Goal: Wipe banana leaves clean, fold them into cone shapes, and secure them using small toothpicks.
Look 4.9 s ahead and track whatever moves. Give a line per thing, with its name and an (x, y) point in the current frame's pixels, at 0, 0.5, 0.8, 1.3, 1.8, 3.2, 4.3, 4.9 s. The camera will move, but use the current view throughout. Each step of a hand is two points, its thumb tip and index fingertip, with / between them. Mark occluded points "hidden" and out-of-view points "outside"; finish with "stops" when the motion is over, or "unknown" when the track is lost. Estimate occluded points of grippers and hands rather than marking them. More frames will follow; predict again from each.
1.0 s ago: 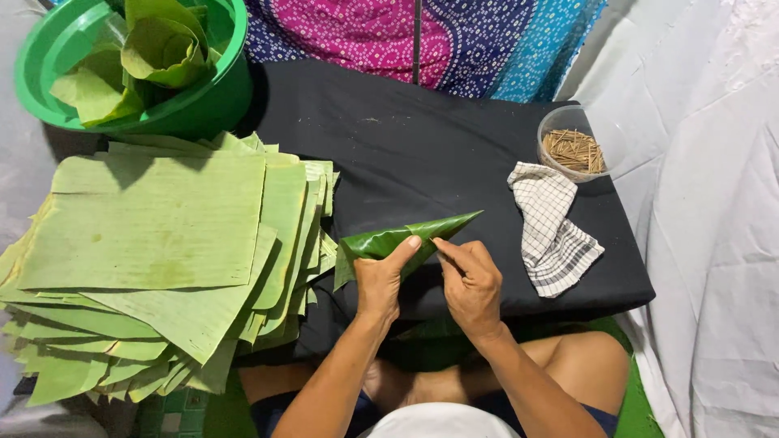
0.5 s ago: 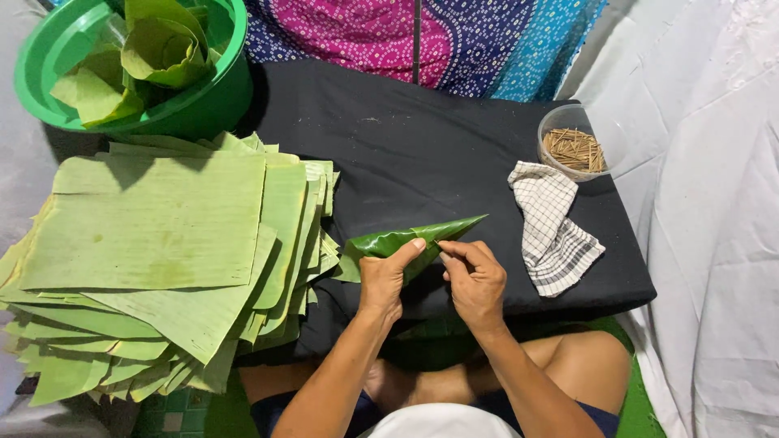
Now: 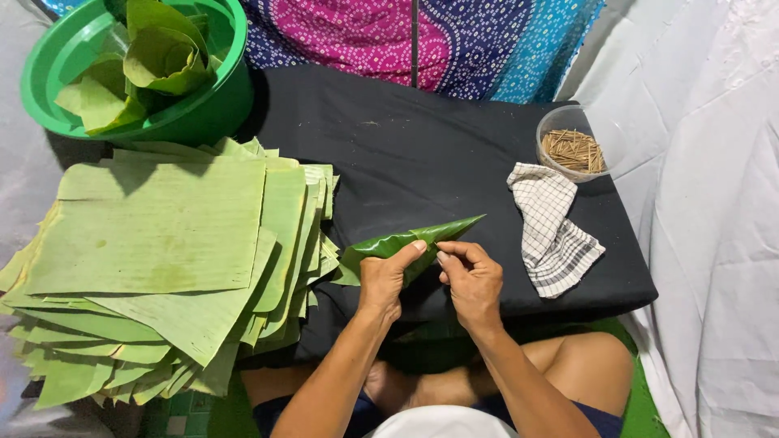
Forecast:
green banana leaf cone: (404, 245) (405, 243) (409, 220) (421, 223) (429, 195) (472, 241) (431, 269) (449, 259)
left hand: (419, 245)/(417, 245) (420, 241)/(416, 239) (432, 242)/(428, 237) (420, 198)/(418, 181) (427, 209)/(400, 182) (435, 271)/(433, 234) (426, 274)/(398, 225) (441, 280)/(460, 261)
right hand: (441, 254)/(439, 245) (443, 252)/(447, 245) (451, 260)/(457, 215) (447, 261)/(438, 243) (448, 252)/(447, 226) (478, 263)/(482, 227) (468, 275)/(461, 259) (454, 280)/(461, 244)

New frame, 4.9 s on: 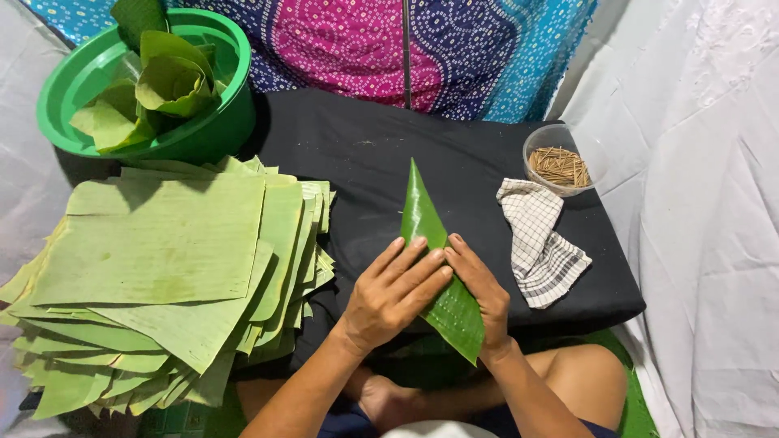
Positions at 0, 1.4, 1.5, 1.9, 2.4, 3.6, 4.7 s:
green banana leaf cone: (438, 265) (435, 230) (428, 226) (414, 214) (418, 210) (393, 206) (369, 147)
left hand: (430, 285)/(447, 267) (424, 247)/(410, 207) (414, 231)/(416, 211) (399, 211)/(409, 209) (416, 235)/(415, 213) (404, 225)/(402, 204) (353, 183)/(338, 153)
right hand: (443, 285)/(449, 250) (480, 223)/(450, 229) (465, 224)/(443, 225) (434, 225)/(429, 211) (440, 227)/(431, 215) (408, 256)/(430, 214) (392, 186)/(388, 152)

